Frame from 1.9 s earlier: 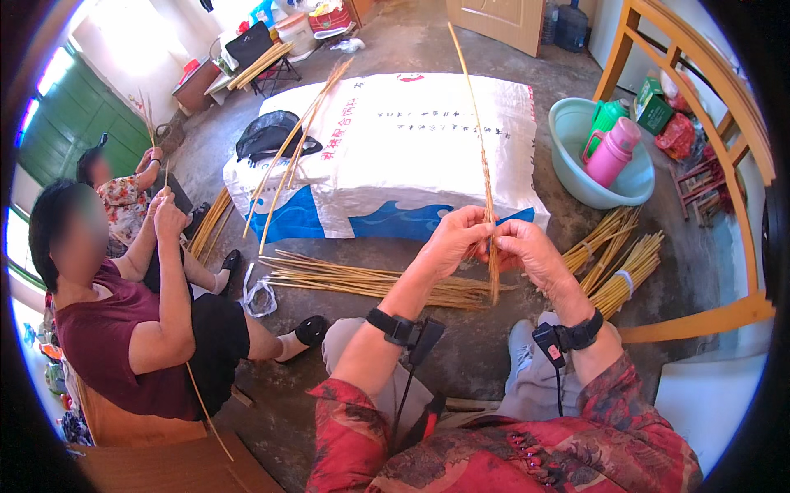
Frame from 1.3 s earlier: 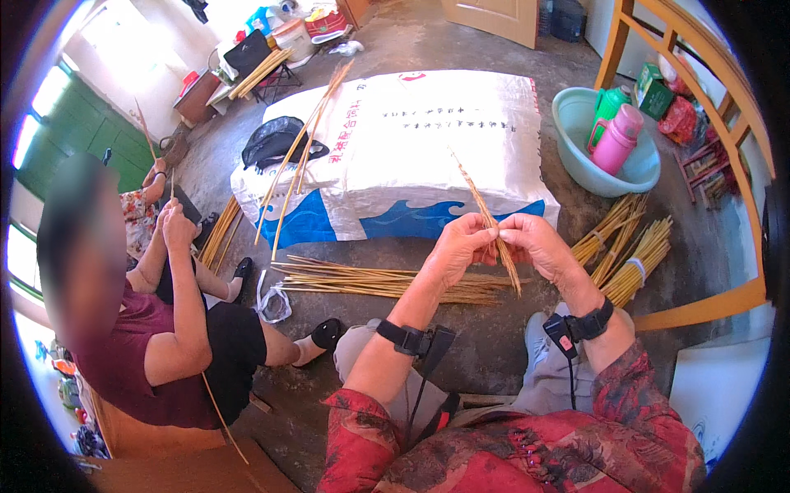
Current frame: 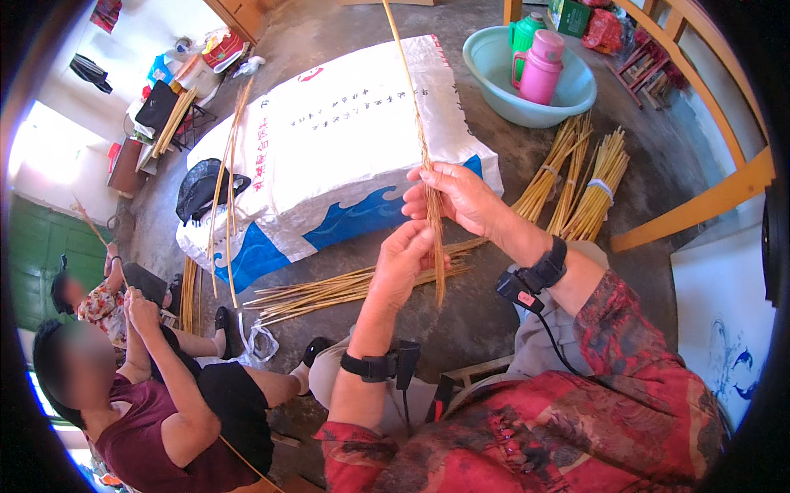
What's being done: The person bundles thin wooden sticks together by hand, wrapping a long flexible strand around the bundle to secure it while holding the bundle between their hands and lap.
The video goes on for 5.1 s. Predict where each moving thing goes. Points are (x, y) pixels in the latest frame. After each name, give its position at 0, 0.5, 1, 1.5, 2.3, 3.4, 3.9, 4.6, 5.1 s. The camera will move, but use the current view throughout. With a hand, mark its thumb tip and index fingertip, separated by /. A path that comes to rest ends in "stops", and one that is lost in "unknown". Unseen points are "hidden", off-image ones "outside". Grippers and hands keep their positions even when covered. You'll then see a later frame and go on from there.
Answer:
long dried stalk with a bristly head: (426, 154) (435, 136) (428, 134) (428, 115) (432, 128) (415, 155) (419, 157) (400, 172) (396, 189)
left hand: (429, 231)/(438, 229) (437, 242)/(448, 241) (435, 236)/(451, 237) (445, 239)/(440, 231) (431, 240)/(442, 234) (436, 238)/(440, 236) (439, 240)/(446, 240) (408, 224)/(418, 219) (403, 206)/(409, 209)
right hand: (426, 171)/(411, 179) (434, 153)/(418, 160) (430, 170)/(421, 170) (422, 175)/(421, 173) (428, 176)/(423, 173) (415, 209)/(421, 207) (419, 192)/(413, 197) (418, 200)/(420, 209) (421, 225)/(420, 243)

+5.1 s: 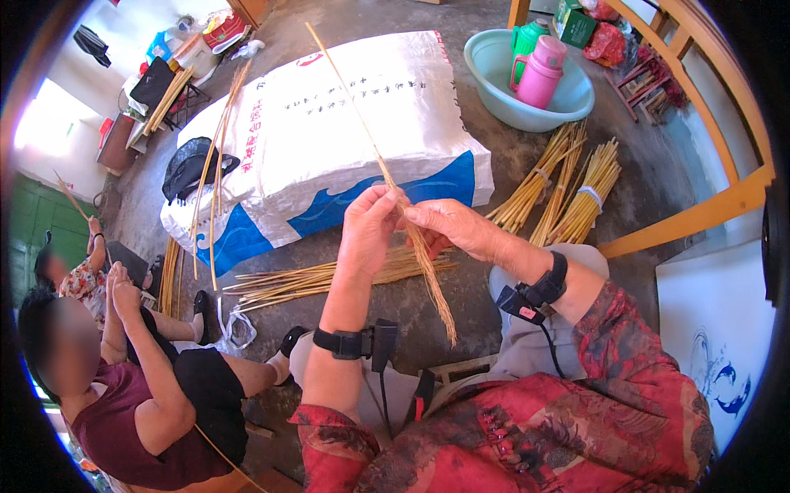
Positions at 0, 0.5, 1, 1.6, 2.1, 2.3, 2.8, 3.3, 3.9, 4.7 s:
left hand: (394, 192)/(400, 196) (381, 193)/(389, 191) (382, 196)/(385, 192) (390, 200)/(389, 200) (399, 202)/(397, 199) (398, 202)/(395, 198) (402, 201)/(398, 196) (407, 202)/(401, 198) stops
right hand: (411, 212)/(408, 231) (411, 227)/(406, 228) (412, 229)/(407, 232) (416, 236)/(413, 235) (418, 239)/(416, 240) (420, 236)/(417, 237) (417, 233)/(421, 238) (418, 237)/(422, 238) (419, 239)/(421, 238) (419, 245)/(422, 243)

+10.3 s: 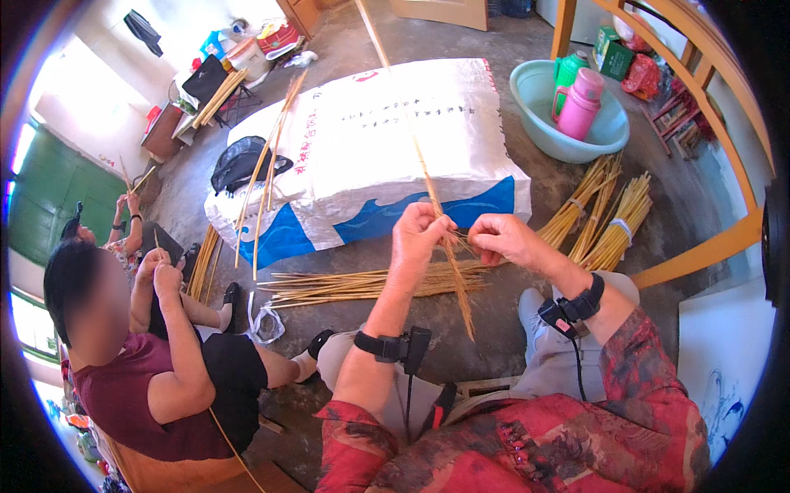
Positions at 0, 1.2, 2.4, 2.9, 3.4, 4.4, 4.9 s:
long dried stalk with a bristly head: (431, 189) (415, 195) (437, 191) (441, 193) (438, 191) (434, 193) (433, 198)
left hand: (446, 218)/(440, 214) (429, 213)/(426, 212) (436, 219)/(443, 222) (451, 235)/(450, 230) (449, 233)/(449, 228) (454, 234)/(452, 231) (454, 241)/(453, 241)
right hand: (475, 239)/(475, 244) (450, 231)/(446, 228) (457, 230)/(454, 229) (458, 227)/(451, 225) unknown

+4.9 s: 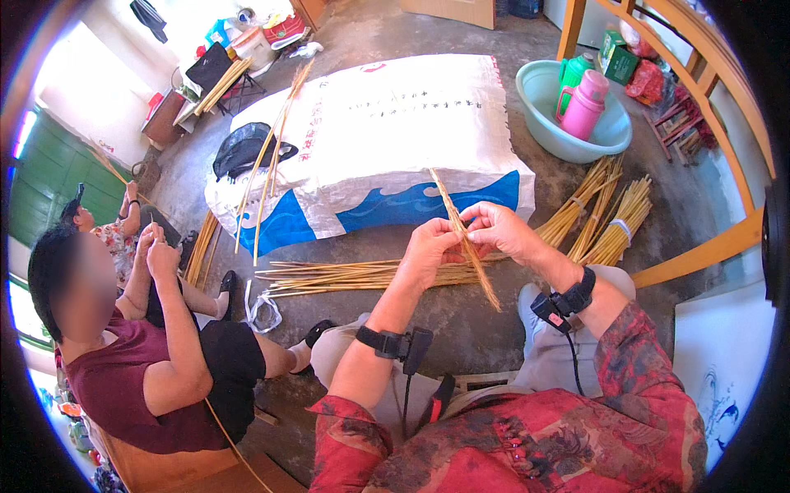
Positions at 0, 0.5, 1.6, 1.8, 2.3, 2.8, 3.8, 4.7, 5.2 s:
long dried stalk with a bristly head: (441, 186) (442, 185) (445, 190) (445, 190) (448, 187) (436, 190) (455, 176) (495, 174) (440, 200)
left hand: (460, 229)/(459, 230) (461, 229)/(462, 230) (456, 229)/(460, 228) (454, 230)/(458, 228) (456, 232)/(459, 231) (464, 242)/(465, 236) (456, 230)/(461, 239) (381, 235)/(391, 244) (337, 210)/(337, 190)
right hand: (470, 235)/(462, 222) (471, 231)/(465, 220) (474, 229)/(467, 222) (475, 229)/(467, 222) (469, 251)/(463, 247) (474, 252)/(465, 243) (511, 197)/(498, 170) (572, 150)/(565, 142) (520, 220)/(508, 214)

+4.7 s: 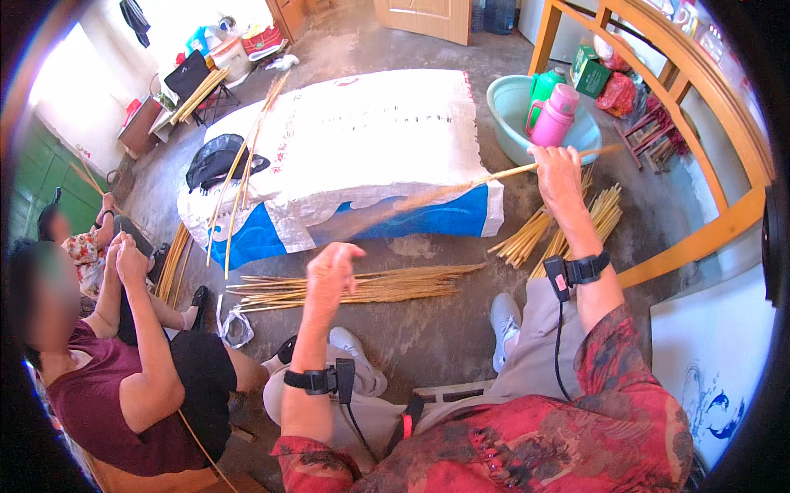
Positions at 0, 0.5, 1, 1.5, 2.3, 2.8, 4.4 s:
long dried stalk with a bristly head: (463, 186) (408, 213) (408, 233) (460, 232) (420, 245) (406, 218) (414, 222)
left hand: (350, 248)/(360, 257) (306, 223)/(307, 203) (295, 207)/(320, 198) (337, 204)/(367, 196) (325, 198)/(345, 187) (326, 202)/(350, 197) (375, 206)/(384, 190)
right hand: (540, 161)/(532, 153) (488, 231)/(476, 226) (493, 240)/(482, 238) (483, 231)/(472, 219) (436, 267)/(426, 264) (414, 222)/(413, 241) (427, 222)/(423, 245)

